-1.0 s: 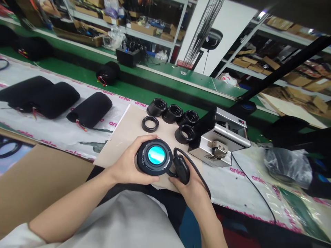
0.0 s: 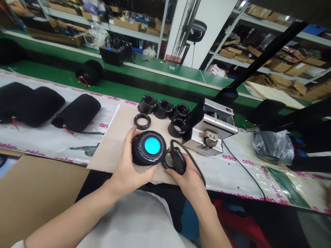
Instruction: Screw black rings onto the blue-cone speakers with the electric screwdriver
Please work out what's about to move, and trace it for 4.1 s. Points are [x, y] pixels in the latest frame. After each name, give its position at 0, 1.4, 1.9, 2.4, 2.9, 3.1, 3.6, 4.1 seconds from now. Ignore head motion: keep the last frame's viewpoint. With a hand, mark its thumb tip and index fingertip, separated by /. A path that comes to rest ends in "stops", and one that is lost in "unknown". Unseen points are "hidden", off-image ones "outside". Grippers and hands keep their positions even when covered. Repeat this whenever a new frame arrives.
black electric screwdriver: [177, 161] [183, 144] [176, 145] [185, 156] [230, 154] [322, 177] [179, 154] [214, 165]
black speaker with blue cone: [149, 148] [156, 151] [154, 151] [156, 154] [156, 155] [154, 154] [155, 155] [153, 158]
black plastic ring: [170, 159] [159, 148] [157, 149] [156, 154] [157, 154] [156, 153] [156, 155] [154, 157]
left hand: [155, 161]/[135, 127] [162, 169]/[148, 136] [163, 173]/[147, 135] [168, 180]/[164, 137] [165, 176]/[160, 137] [162, 173]/[162, 137] [162, 174]/[162, 138] [160, 176]/[159, 140]
right hand: [170, 166]/[176, 153] [163, 161]/[169, 133] [160, 164]/[164, 133] [161, 171]/[169, 140] [205, 152]/[209, 136] unknown

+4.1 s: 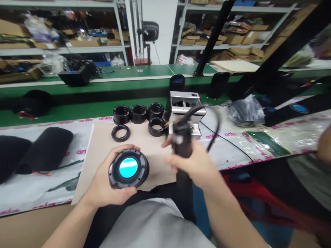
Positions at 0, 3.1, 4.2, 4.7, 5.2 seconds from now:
black electric screwdriver: [183, 155] [242, 54] hidden hidden hidden
black speaker with blue cone: [129, 169] [153, 153] stops
black plastic ring: [128, 168] [153, 153] stops
left hand: [140, 185]/[132, 149] [164, 167]/[153, 137] [164, 178]/[153, 133] [165, 175]/[154, 134] [165, 170]/[153, 135]

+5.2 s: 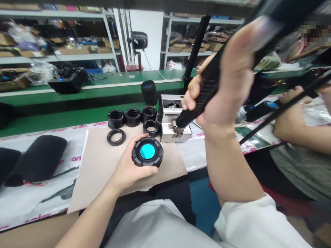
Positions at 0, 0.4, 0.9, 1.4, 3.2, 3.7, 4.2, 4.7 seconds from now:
black electric screwdriver: hidden [198, 96] [204, 89] [210, 98] hidden hidden hidden [204, 154]
black speaker with blue cone: [147, 153] [149, 152] [148, 153] [150, 150] [143, 154] [143, 164] [117, 160] [76, 109]
black plastic ring: [147, 152] [147, 151] [147, 152] [148, 150] [147, 153] [147, 162] [118, 144] hidden
left hand: [159, 167]/[147, 136] [158, 165]/[146, 136] [157, 165]/[146, 136] [158, 165]/[146, 136] [161, 166]/[152, 138] [162, 178]/[154, 149] [129, 170]/[119, 144] [83, 102]/[80, 103]

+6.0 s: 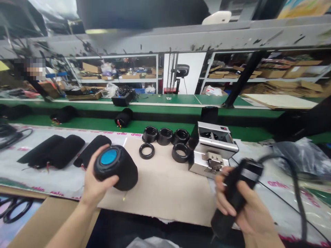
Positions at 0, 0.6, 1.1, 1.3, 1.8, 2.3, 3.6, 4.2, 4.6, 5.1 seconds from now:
black electric screwdriver: [235, 198] [141, 147] [189, 184] [196, 192] [171, 186] [177, 187] [164, 171] [163, 168] [162, 170] [193, 173]
black speaker with blue cone: [143, 131] [127, 180] [124, 183] [129, 185] [135, 188] [147, 188] [147, 180] [147, 181] [147, 181] [147, 186]
black plastic ring: [147, 150] [142, 153] [170, 189] [170, 189] [169, 190] [172, 190] [145, 179] [145, 179] [146, 179] [144, 185]
right hand: [231, 179]/[221, 173] [139, 153]/[142, 147] [183, 198]/[180, 180] [187, 201]/[189, 185] [170, 199]/[171, 185] [173, 196]/[176, 181] [150, 195]/[149, 160] [150, 195]/[149, 162] [151, 192]/[149, 161] [177, 169]/[181, 156]

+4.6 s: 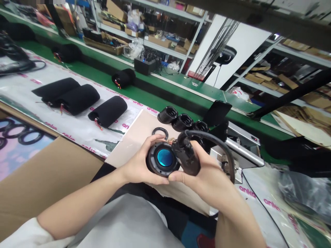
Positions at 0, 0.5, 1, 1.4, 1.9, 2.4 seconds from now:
black electric screwdriver: [187, 156] [232, 175] [283, 171] [330, 167] outside [319, 176]
black speaker with blue cone: [163, 159] [163, 163] [186, 169] [191, 172] stops
black plastic ring: [165, 158] [163, 163] [185, 168] [190, 170] stops
left hand: [169, 185]/[165, 136] [171, 187]/[169, 144] [191, 188]/[191, 153] [197, 192]/[195, 155] [199, 194]/[195, 156] [200, 194]/[196, 156]
right hand: [170, 172]/[173, 142] [213, 163]/[217, 151] unknown

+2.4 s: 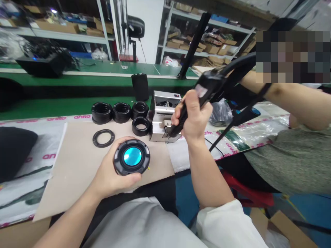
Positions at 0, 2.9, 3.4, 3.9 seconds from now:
black electric screwdriver: [192, 105] hidden [197, 93] [204, 92]

